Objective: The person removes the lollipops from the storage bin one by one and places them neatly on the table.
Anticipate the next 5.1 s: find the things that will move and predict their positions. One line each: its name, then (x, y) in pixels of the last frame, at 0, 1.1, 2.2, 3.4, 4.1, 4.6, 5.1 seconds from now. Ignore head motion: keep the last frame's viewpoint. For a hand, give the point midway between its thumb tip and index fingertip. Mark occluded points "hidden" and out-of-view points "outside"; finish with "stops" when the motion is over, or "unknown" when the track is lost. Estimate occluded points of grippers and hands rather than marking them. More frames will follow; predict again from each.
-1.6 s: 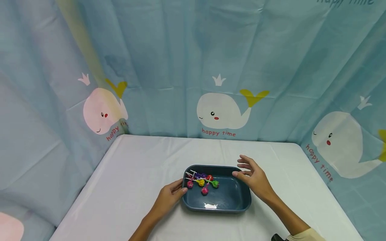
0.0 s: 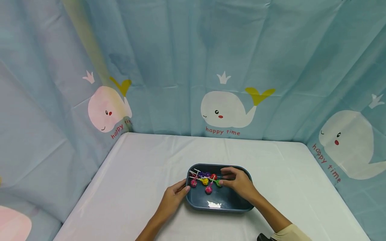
green lollipop: (218, 183) (218, 182) (231, 175) (263, 175) (273, 179) (276, 182) (277, 183)
right hand: (217, 177) (215, 184) (228, 175) (261, 174) (270, 179) (275, 182) (276, 183)

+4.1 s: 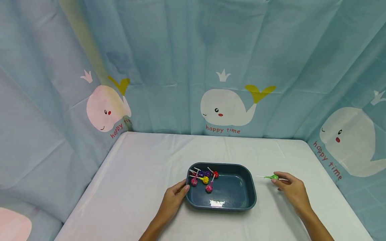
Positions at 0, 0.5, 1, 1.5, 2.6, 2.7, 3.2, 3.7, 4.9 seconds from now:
right hand: (271, 178) (275, 181) (277, 182) (278, 180) (264, 172) (262, 172) (251, 172) (237, 174) (218, 179)

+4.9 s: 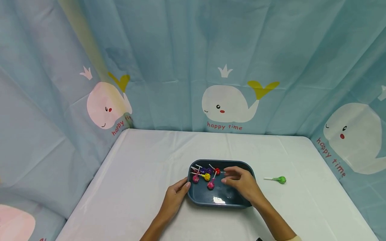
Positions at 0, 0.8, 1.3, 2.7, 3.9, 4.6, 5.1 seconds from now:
pink lollipop: (211, 185) (211, 185) (211, 185) (220, 179) (247, 177) (265, 179) (275, 182)
right hand: (220, 176) (212, 181) (207, 184) (214, 181) (243, 174) (262, 177) (273, 180)

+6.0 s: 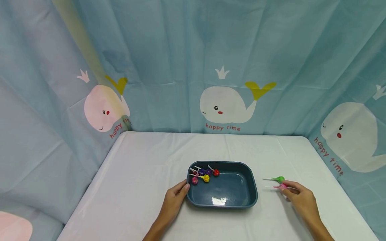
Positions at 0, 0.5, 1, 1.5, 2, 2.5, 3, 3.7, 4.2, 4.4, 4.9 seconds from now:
right hand: (280, 187) (283, 188) (283, 188) (284, 183) (278, 178) (266, 173) (254, 171) (239, 171) (231, 171) (228, 171) (225, 169)

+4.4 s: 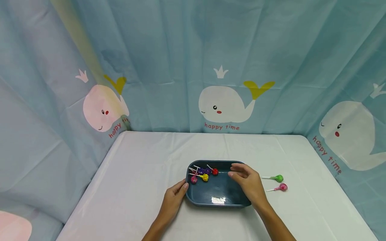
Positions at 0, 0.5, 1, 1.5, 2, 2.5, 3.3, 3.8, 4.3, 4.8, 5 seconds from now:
red lollipop: (214, 171) (214, 171) (214, 171) (214, 171) (213, 172) (213, 176) (214, 177) (221, 174) (229, 174) (239, 176) (245, 177)
right hand: (227, 170) (224, 169) (220, 169) (214, 171) (210, 176) (209, 180) (210, 180) (217, 177) (225, 175) (235, 176) (241, 175)

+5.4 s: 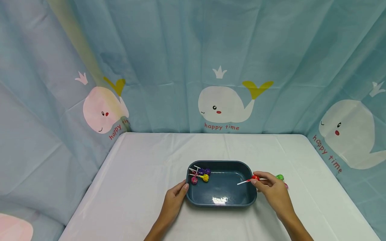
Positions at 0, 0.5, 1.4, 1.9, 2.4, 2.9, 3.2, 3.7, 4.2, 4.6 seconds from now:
red lollipop: (253, 179) (265, 182) (282, 191) (287, 195) (288, 196) (289, 195) (289, 196) (289, 196) hidden hidden
right hand: (249, 177) (261, 180) (280, 189) (287, 195) (287, 196) (288, 194) (288, 192) (284, 186) (271, 181) (262, 178)

